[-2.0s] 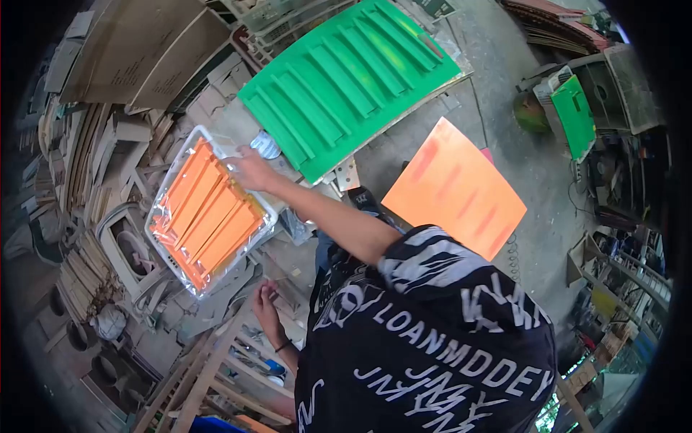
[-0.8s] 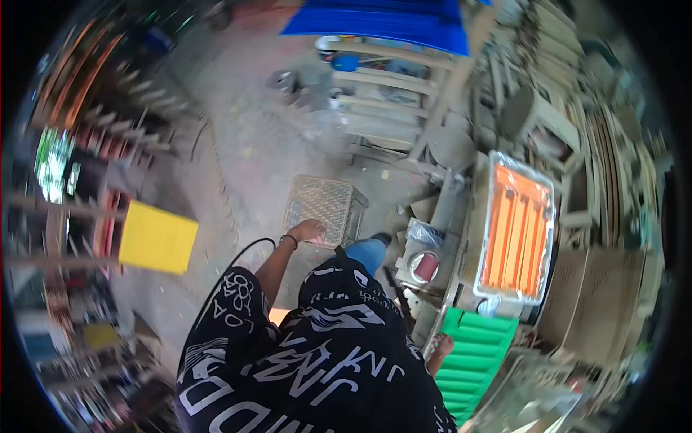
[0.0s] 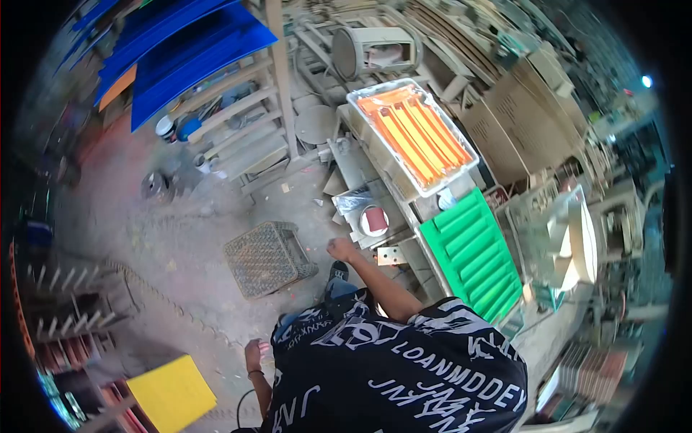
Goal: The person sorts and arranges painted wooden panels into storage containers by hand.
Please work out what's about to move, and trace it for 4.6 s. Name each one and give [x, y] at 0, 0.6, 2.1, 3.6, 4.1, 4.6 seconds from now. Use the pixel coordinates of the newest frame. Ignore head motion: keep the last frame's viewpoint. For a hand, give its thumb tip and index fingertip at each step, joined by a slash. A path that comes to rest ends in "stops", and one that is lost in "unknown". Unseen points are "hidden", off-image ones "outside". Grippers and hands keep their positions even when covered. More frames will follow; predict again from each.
left hand: [256, 338]/[261, 336] [205, 383]/[208, 379] [90, 340]/[93, 338] [154, 288]/[156, 284] [165, 251]/[165, 247] [166, 264]/[167, 266]
right hand: [328, 247]/[330, 246] [300, 314]/[305, 315] unknown

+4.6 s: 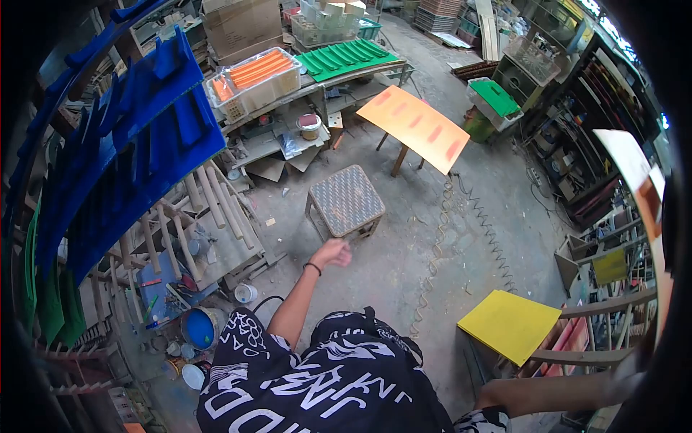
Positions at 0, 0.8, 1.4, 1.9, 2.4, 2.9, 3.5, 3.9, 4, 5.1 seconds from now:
flat orange board: [642, 200] [468, 136] [423, 121] [411, 119] [413, 118] [405, 114] stops
curved orange wooden channel: hidden [517, 55] [461, 86] [447, 101] [449, 84] [457, 63] outside outside outside outside
curved orange wooden channel: hidden [450, 108] [403, 92] [393, 95] [390, 101] stops
curved orange wooden channel: hidden [494, 111] [436, 104] [422, 108] [422, 110] [416, 111] stops
left hand: [345, 242]/[348, 249] [406, 120]/[416, 128] [366, 107]/[366, 116] [363, 99]/[362, 106] [364, 107]/[360, 106] [372, 159]/[369, 165] [343, 147]/[345, 152] [276, 122]/[278, 124] [256, 114]/[259, 114] [215, 89]/[212, 92]

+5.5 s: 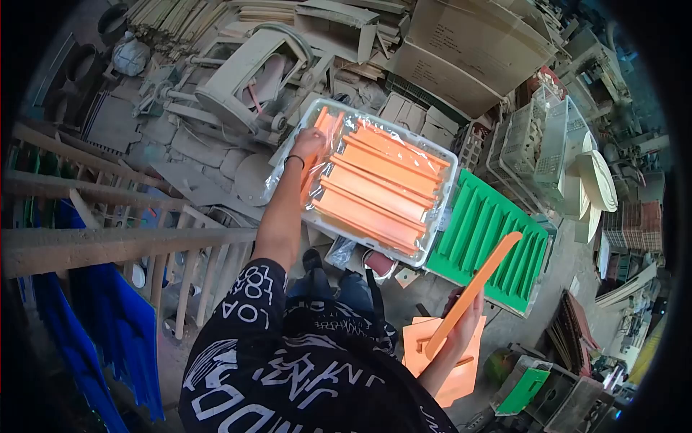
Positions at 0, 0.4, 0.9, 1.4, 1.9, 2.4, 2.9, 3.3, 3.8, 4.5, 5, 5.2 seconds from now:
curved orange wooden channel: [472, 292] [485, 265] [413, 194] [396, 181] [400, 170] [415, 175] [412, 175] [411, 174] [391, 142] [422, 137] [477, 153] [478, 167]
clear plastic sheet: [318, 162] [318, 161] [316, 161] [314, 160] [312, 159] [310, 161] [307, 160] [307, 156] [308, 152] stops
left hand: [322, 139]/[318, 133] [327, 129]/[326, 129] [320, 117]/[318, 121] [316, 116]/[313, 119] [320, 112]/[316, 113] [313, 112]/[310, 114] [306, 109]/[304, 111] [325, 125]/[322, 114] [356, 155]/[363, 137] [360, 147]/[365, 135] [428, 168]/[437, 166] [430, 169]/[443, 166]
right hand: [471, 290]/[475, 277] [484, 262]/[488, 249] [420, 192]/[420, 183] [406, 176]/[410, 168] [412, 173]/[415, 163] [427, 174]/[431, 165] [423, 173]/[426, 167] [423, 173]/[425, 165] [400, 143]/[399, 133] [432, 133]/[430, 127] [483, 158]/[480, 154] [483, 171]/[481, 166]

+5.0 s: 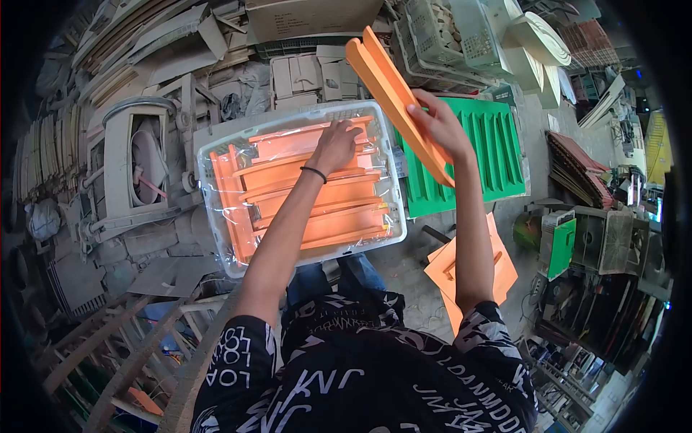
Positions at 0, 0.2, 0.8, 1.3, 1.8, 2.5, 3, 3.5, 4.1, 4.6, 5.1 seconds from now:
curved orange wooden channel: [398, 103] [408, 118] [315, 136] [301, 140] [327, 133] [324, 135] [315, 137] stops
curved orange wooden channel: [290, 173] [290, 173] [290, 173] [290, 173] [290, 173] [290, 173] [301, 170] [304, 172] [317, 173] stops
left hand: [351, 140]/[360, 130] [355, 139]/[366, 126] [250, 163]/[253, 157] [260, 153]/[257, 143] [282, 153]/[279, 126] [280, 156]/[277, 131] [239, 180]/[232, 174] [242, 177]/[239, 174] [258, 178]/[256, 167] stops
right hand: [409, 107]/[402, 100] [417, 121]/[410, 113] [321, 126]/[312, 120] [313, 127]/[308, 124] [374, 111]/[375, 100] [375, 117]/[374, 109] [371, 158]/[371, 151] [367, 162]/[368, 149] [377, 161]/[382, 148] [380, 154]/[389, 139] [380, 152]/[387, 141]

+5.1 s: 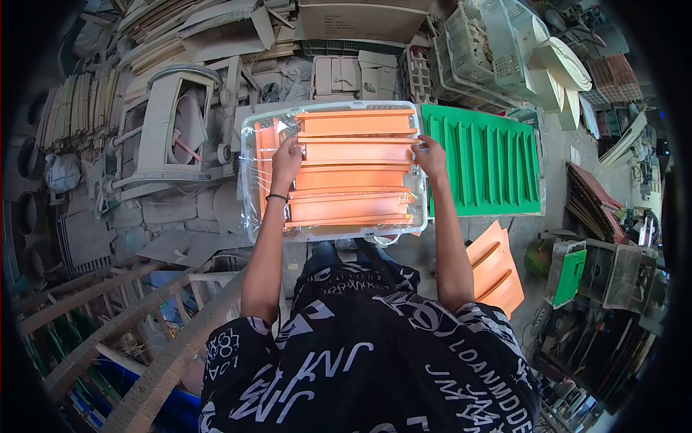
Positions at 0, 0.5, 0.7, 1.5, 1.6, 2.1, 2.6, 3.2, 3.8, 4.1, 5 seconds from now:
left hand: [296, 146]/[296, 138] [295, 149]/[293, 143] [292, 153]/[290, 146] [297, 175]/[295, 174] [296, 176]/[295, 179] [297, 175]/[292, 173] [291, 184]/[283, 173] [299, 185]/[293, 176] [285, 193]/[281, 187] [290, 212]/[285, 206] [291, 205]/[293, 203]
right hand: [412, 146]/[418, 137] [410, 146]/[414, 138] [419, 148]/[424, 140] [414, 177]/[417, 166] [414, 179]/[416, 168] [415, 182]/[418, 170] [412, 188]/[417, 173] [408, 186]/[415, 172] [419, 192]/[424, 181] [403, 220]/[406, 213] [420, 230]/[426, 220]

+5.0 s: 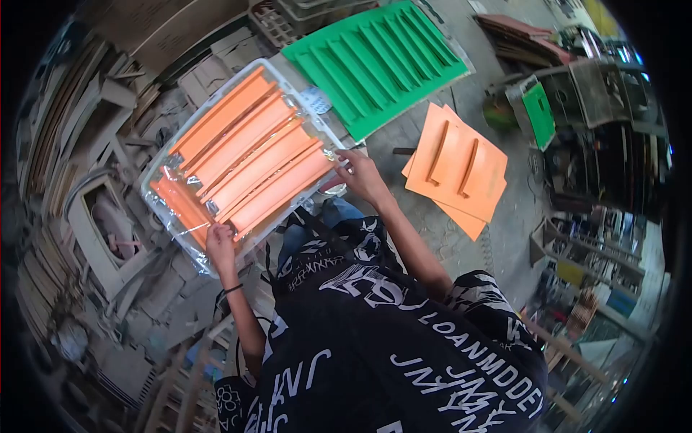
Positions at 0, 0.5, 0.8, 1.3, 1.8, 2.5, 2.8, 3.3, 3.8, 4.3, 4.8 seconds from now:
curved orange wooden channel: [441, 153] [441, 153] [439, 148] [438, 149] [450, 143] [173, 251] [185, 219] [188, 215] [188, 217] [186, 218] [243, 255]
clear plastic sheet: [182, 212] [191, 217] [192, 222] [192, 216] [193, 222] [202, 212] stops
left hand: [220, 226]/[221, 223] [206, 256]/[210, 254] [208, 280]/[212, 276] [214, 265]/[212, 265] [210, 261]/[207, 260] [172, 263]/[173, 256] [177, 227]/[177, 230] [183, 222]/[179, 225] [182, 222]/[179, 223] [172, 225]/[168, 228] outside
right hand: [337, 167]/[338, 153] [440, 157]/[462, 163] [424, 162]/[436, 168] [430, 162]/[448, 165] [438, 157]/[448, 156] [226, 283]/[206, 272] [270, 221]/[260, 211] [320, 194]/[312, 185] [332, 190]/[325, 180] [361, 211]/[356, 204] [417, 176]/[412, 177]

